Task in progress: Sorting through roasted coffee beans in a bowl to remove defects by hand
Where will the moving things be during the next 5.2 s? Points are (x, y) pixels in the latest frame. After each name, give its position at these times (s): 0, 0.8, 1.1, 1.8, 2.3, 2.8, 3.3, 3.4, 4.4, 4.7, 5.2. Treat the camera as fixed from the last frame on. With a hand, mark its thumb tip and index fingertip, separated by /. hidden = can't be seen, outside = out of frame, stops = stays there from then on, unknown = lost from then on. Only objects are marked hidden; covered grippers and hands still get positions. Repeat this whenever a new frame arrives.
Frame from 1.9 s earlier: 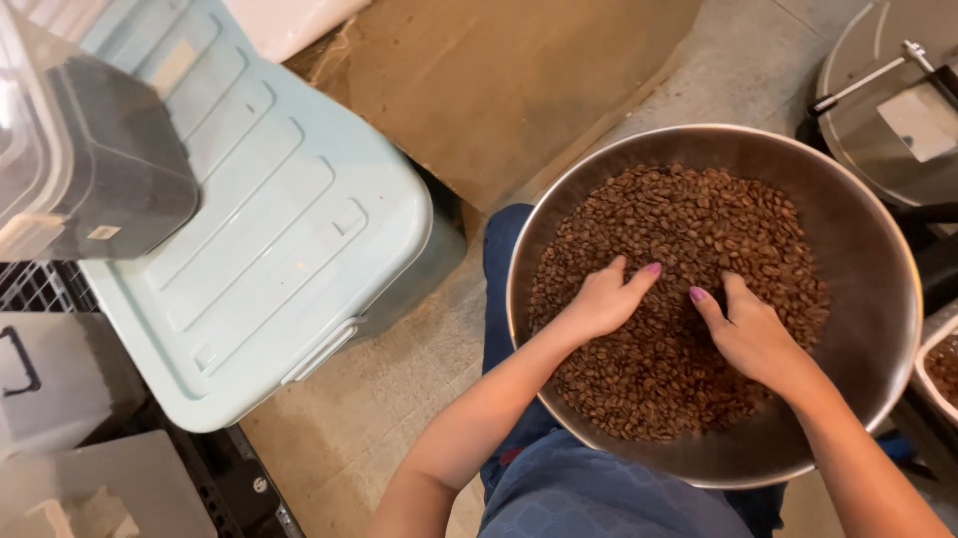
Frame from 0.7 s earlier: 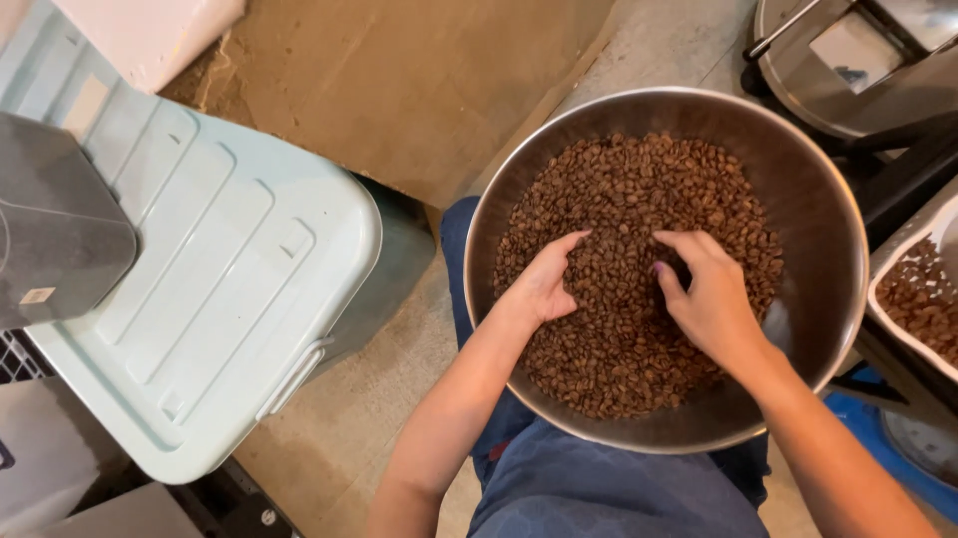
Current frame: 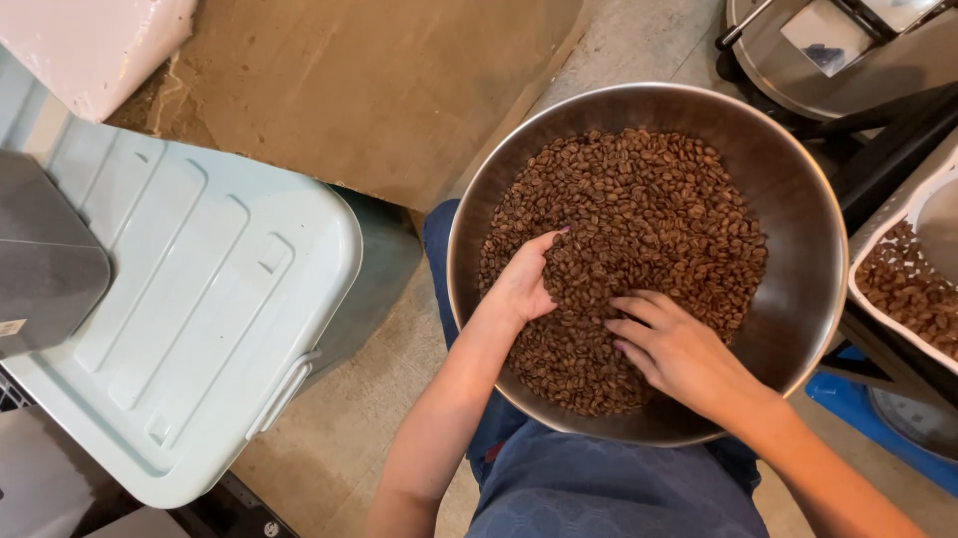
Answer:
roasted coffee beans: (599, 269) (601, 269) (604, 271) (589, 271) (579, 267) (581, 268) (572, 268) (572, 268) (584, 268) (581, 270) (586, 263)
right hand: (620, 342)/(608, 329) (678, 251)/(668, 239) (691, 276)/(665, 261) (614, 280)/(601, 275) (591, 284)/(581, 277) (608, 270)/(600, 273) (603, 268)/(589, 261) (592, 268)/(580, 256) (667, 265)/(642, 275) (629, 272)/(611, 266) (641, 295)/(622, 286)

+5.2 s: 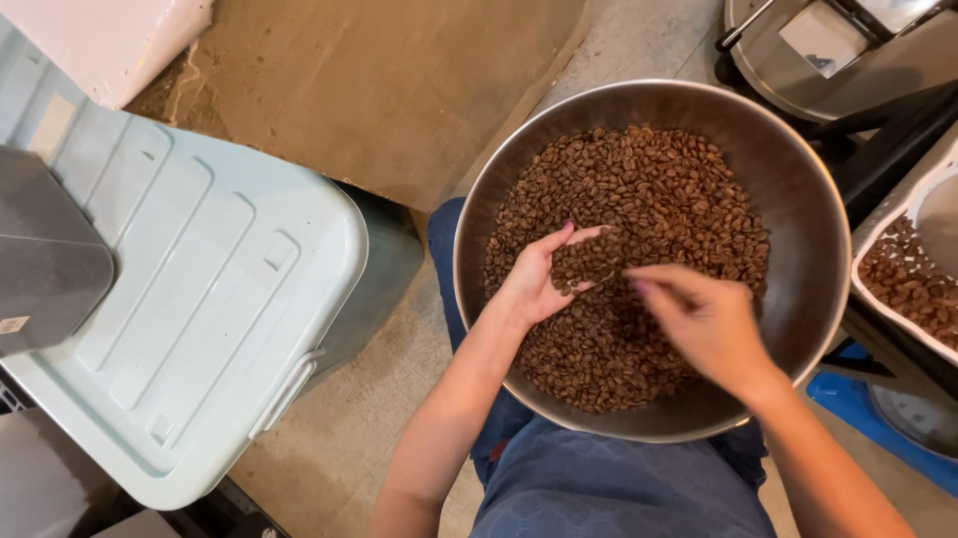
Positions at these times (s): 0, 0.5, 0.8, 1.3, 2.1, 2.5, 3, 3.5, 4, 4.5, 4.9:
roasted coffee beans: (591, 259) (634, 267) (634, 267) (634, 267) (622, 257) (609, 255) (599, 256) (593, 258) (595, 258) (593, 259) (582, 258)
left hand: (574, 221)/(613, 227) (562, 222)/(588, 227) (546, 229)/(565, 222) (546, 226)/(528, 198) (560, 194)/(552, 197) (557, 206)/(555, 203) (566, 207)/(564, 202) (566, 201)/(562, 200) (553, 217)/(557, 214) (556, 216)/(559, 218) (557, 218)/(565, 218)
right hand: (647, 288)/(628, 280) (930, 247)/(922, 216) (926, 254)/(917, 221) (770, 216)/(773, 183) (659, 178)/(660, 178) (646, 213)/(639, 188) (617, 256)/(607, 236) (621, 261)/(614, 254) (669, 252)/(645, 249) (692, 256)/(660, 250) (601, 259)/(587, 245)

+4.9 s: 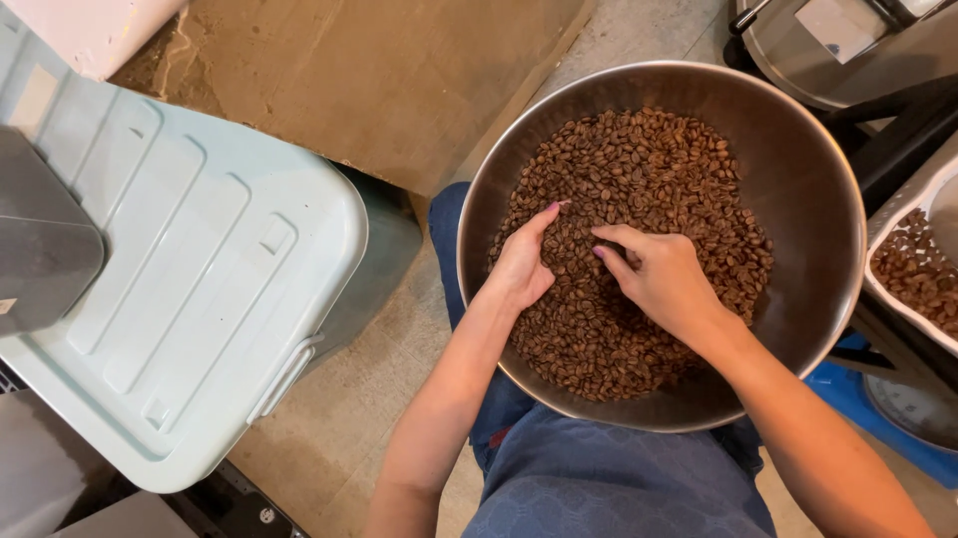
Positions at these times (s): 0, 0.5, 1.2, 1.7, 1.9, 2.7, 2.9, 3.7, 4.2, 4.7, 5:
roasted coffee beans: (587, 244) (584, 244) (599, 245) (595, 248) (599, 249) (581, 249) (580, 249) (592, 250) (598, 252) (635, 256) (635, 256)
left hand: (562, 201)/(569, 202) (565, 199)/(575, 198) (563, 207)/(577, 208) (571, 209)/(570, 217) (569, 207)/(571, 216) (565, 210)/(581, 213) (568, 209)/(578, 214) (569, 204)/(605, 208) (547, 200)/(588, 203) (524, 204)/(551, 197) (538, 236)/(548, 213)
right hand: (607, 245)/(592, 230) (604, 241)/(593, 237) (678, 243)/(657, 254) (607, 292)/(582, 271) (620, 298)/(603, 281) (604, 232)/(596, 225) (609, 225)/(597, 227) (654, 241)/(628, 237) (692, 234)/(677, 228) (922, 250)/(919, 225) (918, 261)/(901, 232)

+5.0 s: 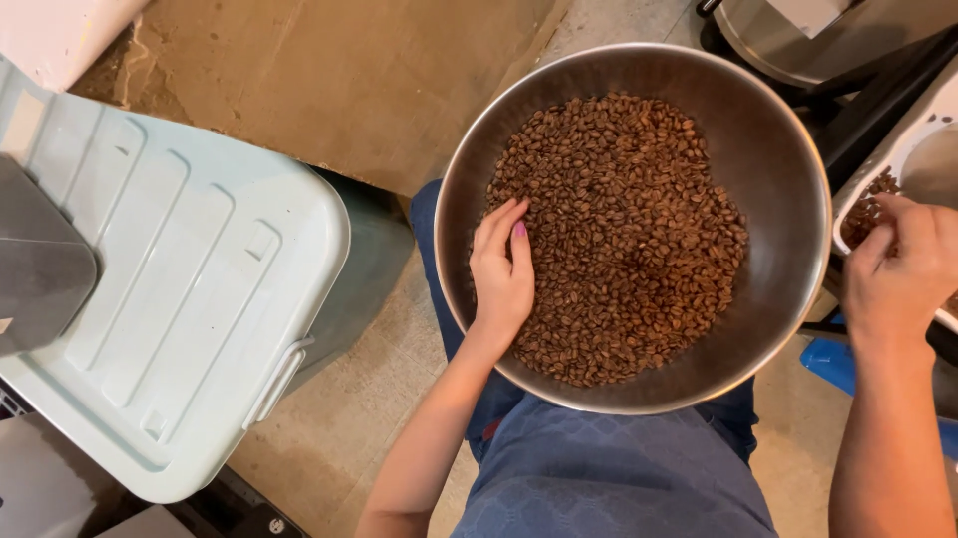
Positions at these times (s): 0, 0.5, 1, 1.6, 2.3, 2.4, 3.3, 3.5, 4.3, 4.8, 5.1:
roasted coffee beans: (614, 239) (614, 239) (613, 239) (601, 239) (593, 245) (591, 246) (578, 246) (570, 244) (588, 248) (575, 246) (574, 248)
left hand: (517, 225)/(527, 202) (534, 241)/(504, 217) (550, 193)/(525, 212) (556, 176)/(541, 200) (560, 191)/(560, 205) (561, 195)/(557, 205) (550, 210)/(553, 213) (548, 212)/(554, 221) (542, 213)/(557, 223) (547, 211)/(559, 220) (550, 211)/(566, 218)
right hand: (898, 229)/(879, 200) (753, 226)/(739, 214) (677, 208)/(650, 186) (657, 234)/(650, 217) (645, 233)/(635, 198) (641, 235)/(631, 205) (611, 227)/(597, 209) (580, 275)/(560, 254) (653, 279)/(642, 269) (599, 232)/(584, 228) (611, 228)/(600, 215)

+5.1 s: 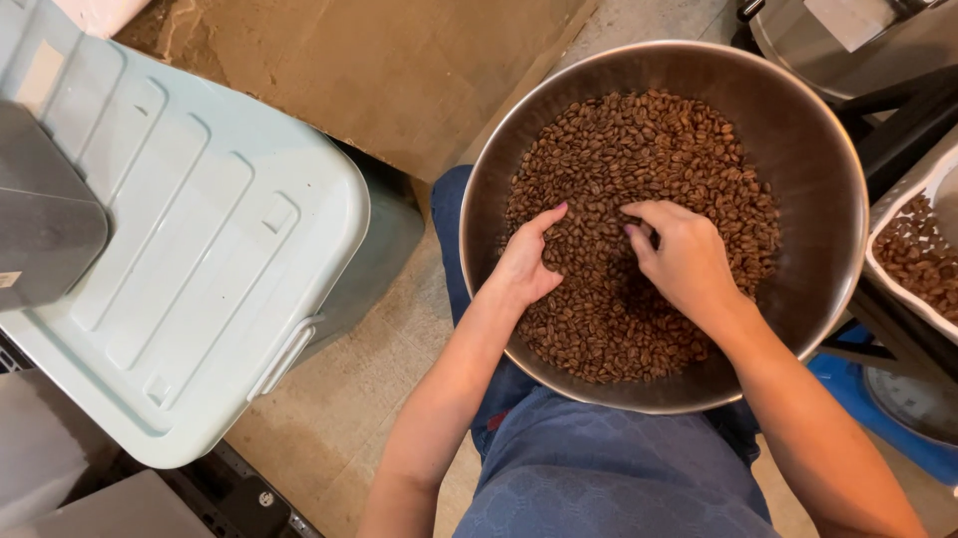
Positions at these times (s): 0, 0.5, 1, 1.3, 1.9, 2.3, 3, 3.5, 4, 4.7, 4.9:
roasted coffee beans: (594, 242) (587, 238) (590, 238) (599, 237) (621, 237) (619, 237) stops
left hand: (575, 202)/(587, 211) (571, 196)/(595, 203) (573, 198)/(605, 199) (553, 209)/(576, 199) (589, 172)/(611, 200) (583, 190)/(605, 210) (585, 196)/(608, 215) (588, 194)/(608, 214) (605, 182)/(586, 205) (583, 193)/(608, 207) (581, 196)/(610, 208)
right hand: (635, 224)/(625, 210) (624, 226)/(613, 216) (628, 229)/(617, 222) (689, 232)/(678, 217) (652, 187)/(679, 200) (644, 198)/(639, 185) (635, 245)/(627, 227) (643, 233)/(643, 231) (682, 240)/(669, 235) (694, 258)/(674, 244) (750, 252)/(730, 236)

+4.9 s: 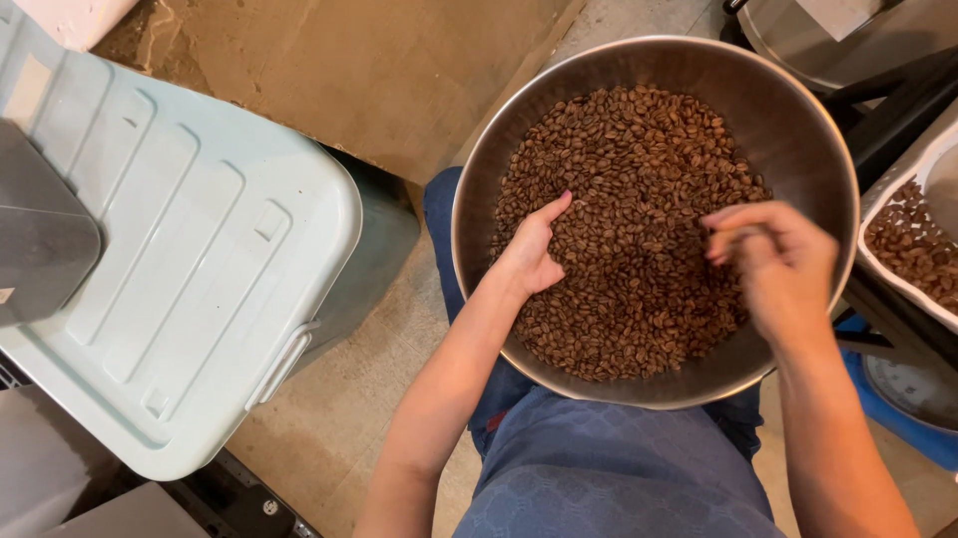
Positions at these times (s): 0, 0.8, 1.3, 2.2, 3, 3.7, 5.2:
roasted coffee beans: (606, 236) (615, 243) (637, 237) (637, 237) (637, 237) (633, 267) (629, 257)
left hand: (573, 194)/(602, 205) (572, 207)/(593, 208) (570, 248)/(564, 213) (567, 263)/(558, 231) (535, 270)/(516, 236) (622, 335)/(555, 243) (600, 311)/(581, 236)
right hand: (743, 245)/(722, 230) (931, 265)/(915, 236) (730, 302)/(743, 257) (661, 288)/(663, 289) (925, 269)/(909, 251) (670, 265)/(664, 268) (659, 295)/(649, 264)

